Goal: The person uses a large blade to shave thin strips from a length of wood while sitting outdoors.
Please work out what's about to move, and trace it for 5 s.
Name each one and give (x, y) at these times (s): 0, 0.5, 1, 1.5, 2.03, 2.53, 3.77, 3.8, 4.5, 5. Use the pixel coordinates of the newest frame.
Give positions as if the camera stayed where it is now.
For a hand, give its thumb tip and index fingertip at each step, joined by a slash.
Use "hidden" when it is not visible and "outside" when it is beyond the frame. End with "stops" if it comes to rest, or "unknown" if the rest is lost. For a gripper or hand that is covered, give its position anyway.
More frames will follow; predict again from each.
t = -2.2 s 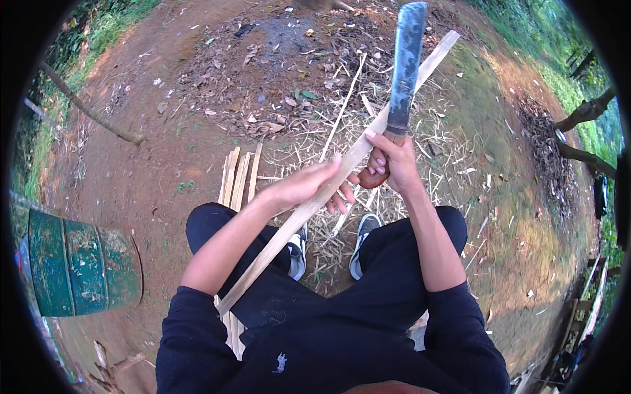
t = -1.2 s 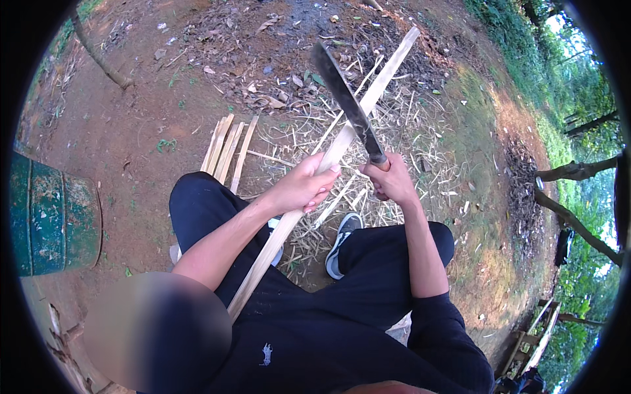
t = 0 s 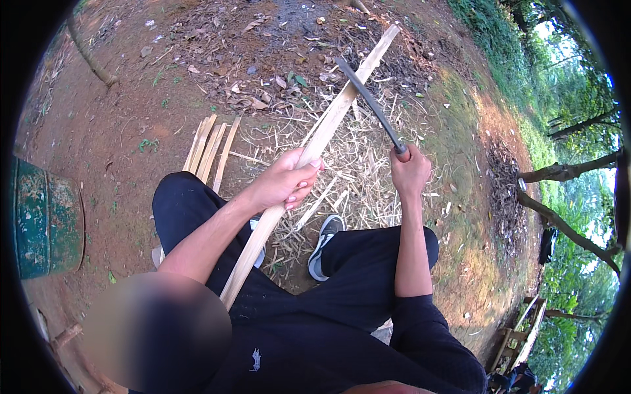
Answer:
machete with wooden handle: (377, 110) (320, 142) (377, 109) (359, 119) (317, 139) (302, 144) (307, 149) (298, 162) (306, 177) (371, 137)
long flat pale wood strip: (308, 162) (306, 168) (304, 176) (305, 177) (304, 177) (305, 183) (302, 193) (301, 192) (308, 205) (317, 198)
left hand: (318, 163)/(321, 170) (319, 168)/(322, 172) (321, 174)/(321, 177) (324, 175)/(320, 179) (324, 175)/(318, 180) (320, 171)/(321, 176) (318, 180)/(315, 183) (319, 180)/(315, 183) (319, 203)/(312, 208) (317, 207)/(314, 208)
right hand: (396, 148)/(401, 154) (366, 159)/(371, 158) (389, 149)/(392, 156) (372, 149)/(381, 157) (358, 162)/(367, 160) (351, 167)/(359, 165) (360, 162)/(363, 165) (357, 164)/(359, 167) (352, 178)/(352, 176) (387, 173)/(388, 175)

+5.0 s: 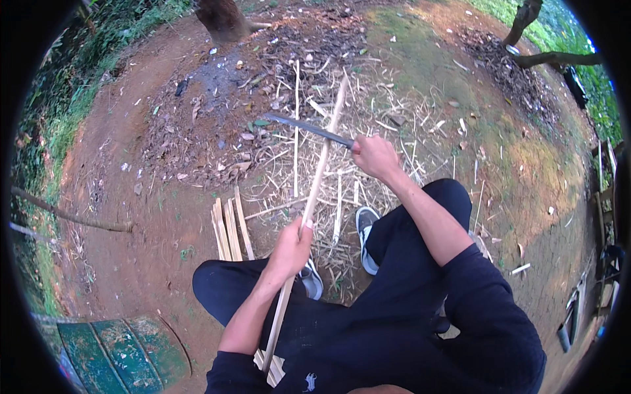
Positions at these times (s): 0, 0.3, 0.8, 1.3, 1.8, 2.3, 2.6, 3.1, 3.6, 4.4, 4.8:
machete with wooden handle: (320, 132) (327, 124) (365, 108) (362, 106) (352, 92) (420, 92) (408, 91) (392, 87) (381, 89) (378, 95) (377, 93)
long flat pale wood strip: (307, 217) (294, 222) (297, 217) (331, 206) (334, 191) (367, 181) (366, 184) (355, 187) (354, 186) (353, 192) (353, 192)
left hand: (309, 224)/(312, 225) (294, 244)/(298, 240) (291, 264)/(303, 263) (318, 264)/(330, 259) (321, 215)/(324, 229) (348, 207)/(350, 220) (348, 209)/(350, 221) (338, 213)/(341, 226) stops
right hand: (357, 148)/(361, 150) (368, 135)/(374, 136) (359, 133)/(366, 147) (345, 138)/(342, 148) (351, 135)/(356, 145) (398, 129)/(407, 144) (397, 132)/(400, 142) (388, 133)/(391, 141) (382, 138)/(383, 145) (378, 139)/(385, 151) (374, 140)/(381, 149)

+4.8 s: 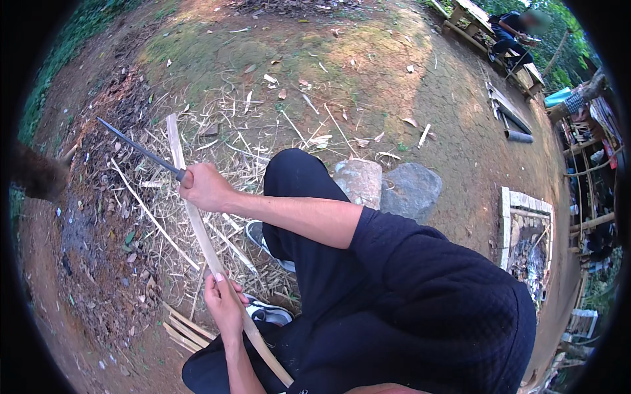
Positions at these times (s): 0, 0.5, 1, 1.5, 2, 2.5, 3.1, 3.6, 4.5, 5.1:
machete with wooden handle: (150, 155) (151, 154) (154, 152) (155, 156) (152, 167) (150, 174) (148, 199) (179, 267) (158, 247) (157, 293)
long flat pale wood strip: (208, 248) (209, 247) (211, 248) (210, 250) (200, 250) (199, 251) (213, 283) (215, 311) (191, 286) (200, 319)
left hand: (217, 275)/(227, 274) (220, 274)/(231, 274) (221, 274)/(232, 274) (220, 274)/(232, 274) (211, 276)/(222, 274) (210, 277)/(220, 275) (201, 273)/(211, 267) (200, 284)/(194, 280) (180, 285)/(189, 270) (177, 310)/(176, 293)
right hand: (182, 192)/(193, 193) (185, 192)/(195, 193) (185, 190)/(201, 190) (185, 193)/(195, 194) (186, 198)/(197, 199) (187, 201)/(197, 201) (182, 221)/(201, 214) (206, 252)/(206, 239) (194, 267)/(203, 260) (191, 289)/(198, 276)

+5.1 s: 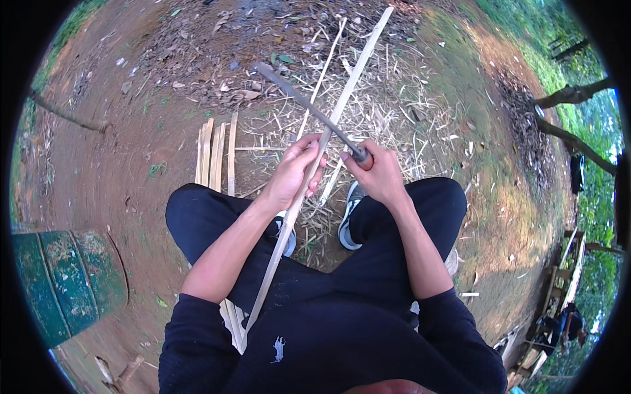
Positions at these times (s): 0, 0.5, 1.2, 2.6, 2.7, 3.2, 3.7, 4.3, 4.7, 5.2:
machete with wooden handle: (318, 115) (266, 145) (295, 142) (323, 126) (336, 114) (346, 94) (374, 104) (382, 114) (297, 173) (312, 170)
long flat pale wood strip: (310, 172) (291, 145) (309, 158) (320, 165) (313, 160) (323, 166) (327, 176) (329, 161) stops
left hand: (314, 145)/(327, 138) (290, 140)/(299, 133) (309, 133)/(320, 153) (318, 142)/(329, 157) (313, 134)/(325, 150) (323, 152)/(331, 169) (321, 171)/(328, 188) (323, 151)/(335, 157) (323, 149)/(330, 170) (325, 155)/(332, 172)
right hand: (345, 157)/(360, 161) (313, 173)/(325, 165) (344, 148)/(356, 141) (373, 130)/(377, 127) (377, 121)/(383, 121) (379, 127)/(386, 128) (400, 131)/(405, 130) (392, 142)/(401, 145) (351, 171)/(356, 165) (365, 156)/(369, 153)

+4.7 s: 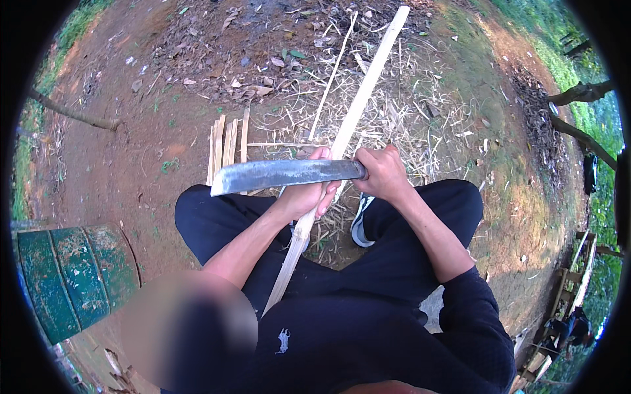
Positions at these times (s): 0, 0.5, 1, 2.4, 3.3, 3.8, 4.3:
machete with wooden handle: (304, 172) (319, 168) (352, 153) (311, 152) (363, 96) (307, 176) (400, 104)
long flat pale wood strip: (330, 165) (332, 165) (338, 174) (331, 173) (336, 169) (330, 165) (344, 174)
left hand: (327, 149)/(335, 169) (330, 155)/(337, 172) (335, 171)/(337, 191) (327, 160)/(342, 164) (330, 163)/(348, 164) (326, 154)/(339, 155) (339, 164)/(352, 165)
right hand: (358, 169)/(363, 163) (374, 154)/(376, 151) (396, 136)/(400, 136) (358, 164)/(366, 158) (386, 135)/(395, 139) (358, 175)/(361, 167) (402, 133)/(407, 138)

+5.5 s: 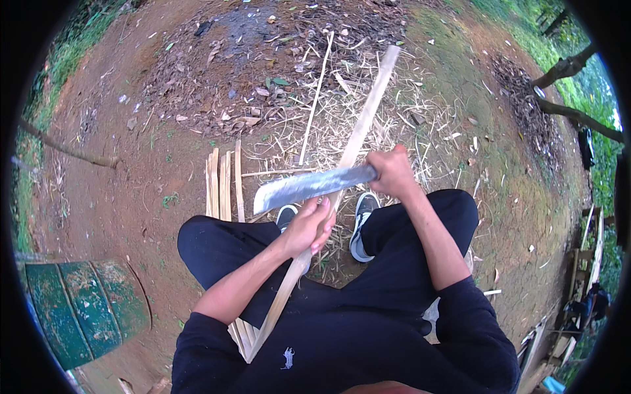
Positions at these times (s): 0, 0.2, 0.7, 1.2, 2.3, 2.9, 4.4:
machete with wooden handle: (327, 181) (389, 88) (319, 186) (406, 92) (311, 127) (377, 97) (278, 147)
long flat pale wood strip: (330, 202) (337, 207) (326, 184) (334, 207) (319, 144) (381, 117) (301, 170)
left hand: (326, 200)/(335, 213) (331, 209)/(345, 212) (314, 187)/(332, 196) (333, 197)/(343, 204) (303, 156)/(313, 153) (370, 118)/(380, 119) (291, 134)/(322, 124)
right hand: (374, 170)/(376, 165) (407, 133)/(409, 136) (369, 180)/(374, 173) (412, 134)/(414, 142) (362, 159)/(362, 155) (393, 143)/(396, 140) (343, 166)/(343, 152)

